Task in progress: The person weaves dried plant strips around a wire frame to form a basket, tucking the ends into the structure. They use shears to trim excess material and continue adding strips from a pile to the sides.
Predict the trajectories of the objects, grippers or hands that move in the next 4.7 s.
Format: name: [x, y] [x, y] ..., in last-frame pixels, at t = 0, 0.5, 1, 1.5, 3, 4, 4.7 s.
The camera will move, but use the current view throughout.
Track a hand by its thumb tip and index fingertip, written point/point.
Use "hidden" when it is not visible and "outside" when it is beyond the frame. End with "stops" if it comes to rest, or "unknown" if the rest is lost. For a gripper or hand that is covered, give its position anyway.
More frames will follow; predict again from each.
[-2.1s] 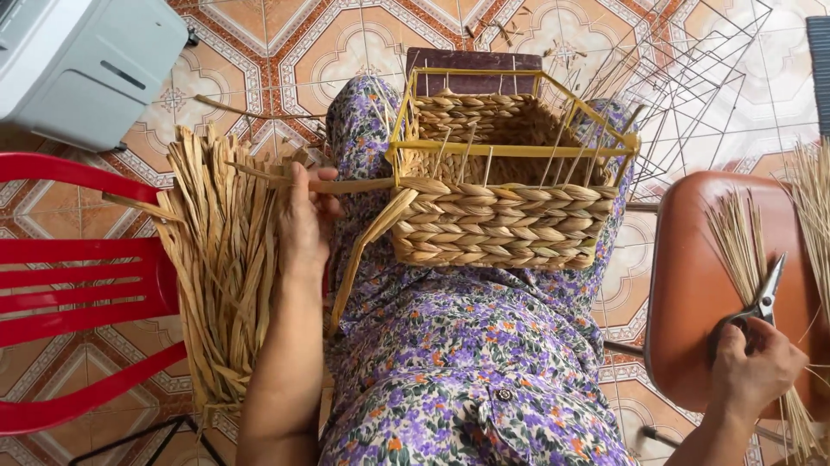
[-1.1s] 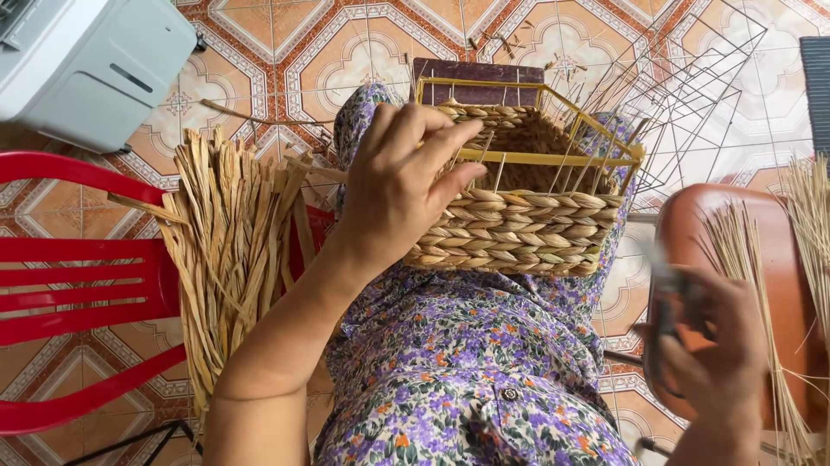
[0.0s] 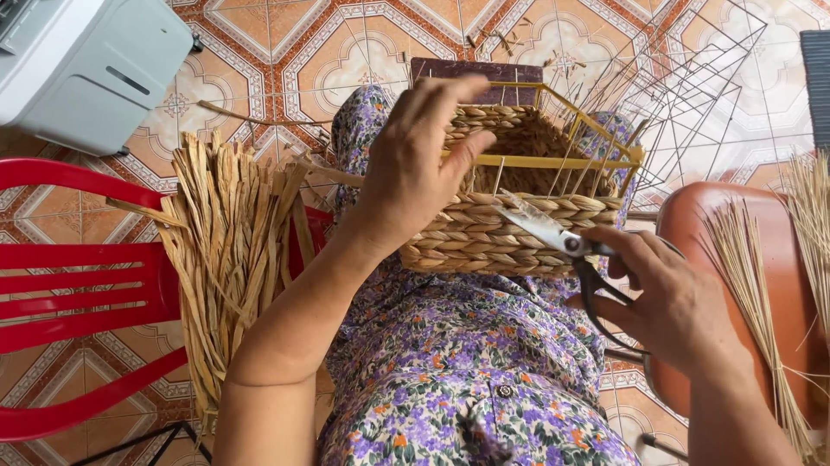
black-handled shears: [577, 247] [581, 241] [567, 237] [583, 262] [662, 253] [742, 266] [761, 313]
left hand: [485, 129]/[474, 104] [510, 170]/[497, 162] [512, 164]/[498, 161] [492, 138]/[484, 140] [571, 154]/[562, 104] [425, 128]/[412, 95] [449, 220]/[462, 199]
right hand: [573, 302]/[588, 232] [574, 290]/[591, 226] [577, 278]/[578, 221] [586, 306]/[589, 244] [626, 294]/[671, 246] [712, 291]/[758, 282] [624, 270]/[636, 236]

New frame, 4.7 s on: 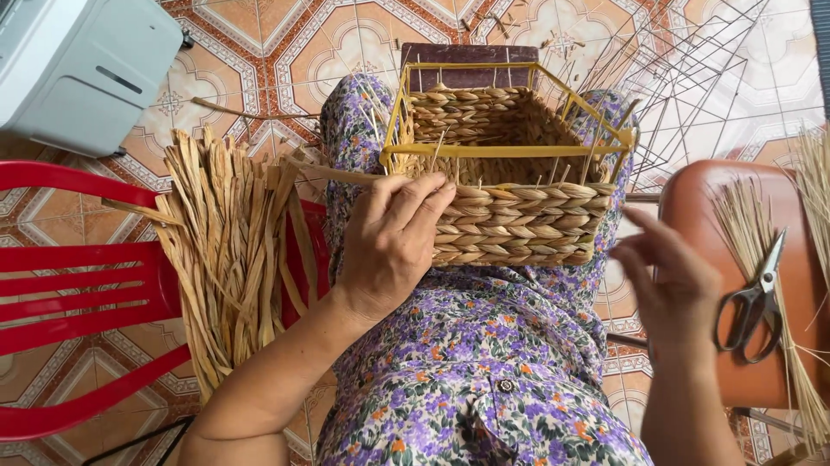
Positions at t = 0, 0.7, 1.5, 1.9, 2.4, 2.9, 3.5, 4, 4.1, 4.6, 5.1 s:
black-handled shears: [760, 293] [760, 293] [760, 293] [760, 293] [760, 293] [760, 283] [707, 281] [579, 241] [578, 241] [701, 246] [616, 231]
woven wire-frame basket: [503, 171] [495, 164] [502, 158] [508, 157] [506, 155] [507, 153] [502, 158] [502, 161] [501, 161] [503, 162] [499, 169]
left hand: [438, 205]/[450, 183] [438, 198]/[443, 180] [491, 200]/[511, 170] [528, 182]/[537, 163] [542, 170]/[536, 169] [526, 186]/[528, 168] [526, 202]/[522, 198] [528, 199]/[520, 192] [530, 196]/[521, 192] [344, 164]/[339, 168] [391, 220]/[371, 208]
right hand: [621, 250]/[632, 214] [483, 246]/[471, 189] [531, 248]/[544, 183] [524, 251]/[540, 183] [720, 245]/[728, 231] [743, 316]/[763, 313] [687, 313]/[727, 278] [583, 272]/[597, 224] [582, 272]/[595, 222] [673, 266]/[699, 239] [599, 249]/[623, 217]

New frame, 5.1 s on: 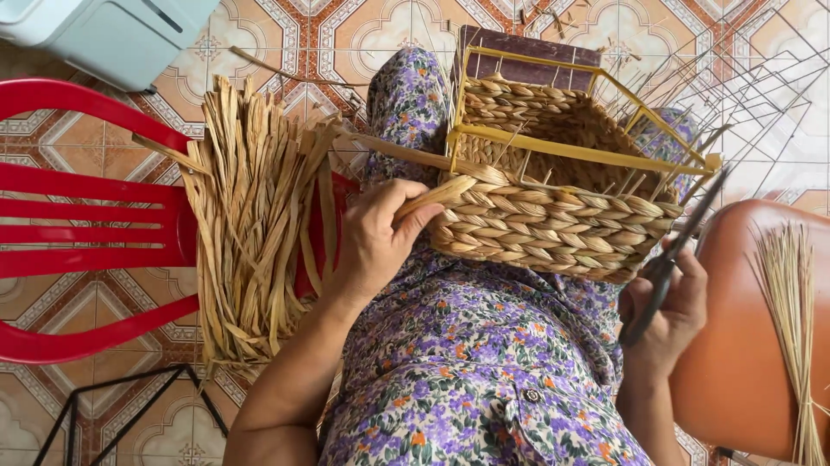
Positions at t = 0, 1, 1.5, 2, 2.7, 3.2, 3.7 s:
black-handled shears: [668, 259] [714, 304] [717, 310] [694, 299] [649, 279] [398, 232] [399, 218]
long dried plant strip: hidden hidden hidden [231, 210] [112, 100] [131, 134] [83, 187]
left hand: [440, 207]/[420, 191] [204, 153]/[210, 148] [254, 196]/[237, 197] [229, 200]/[227, 198] [5, 100]/[30, 92] outside/[15, 126] outside/[7, 175]
right hand: [643, 274]/[673, 245] [746, 293]/[749, 284] [748, 281]/[715, 301] unknown

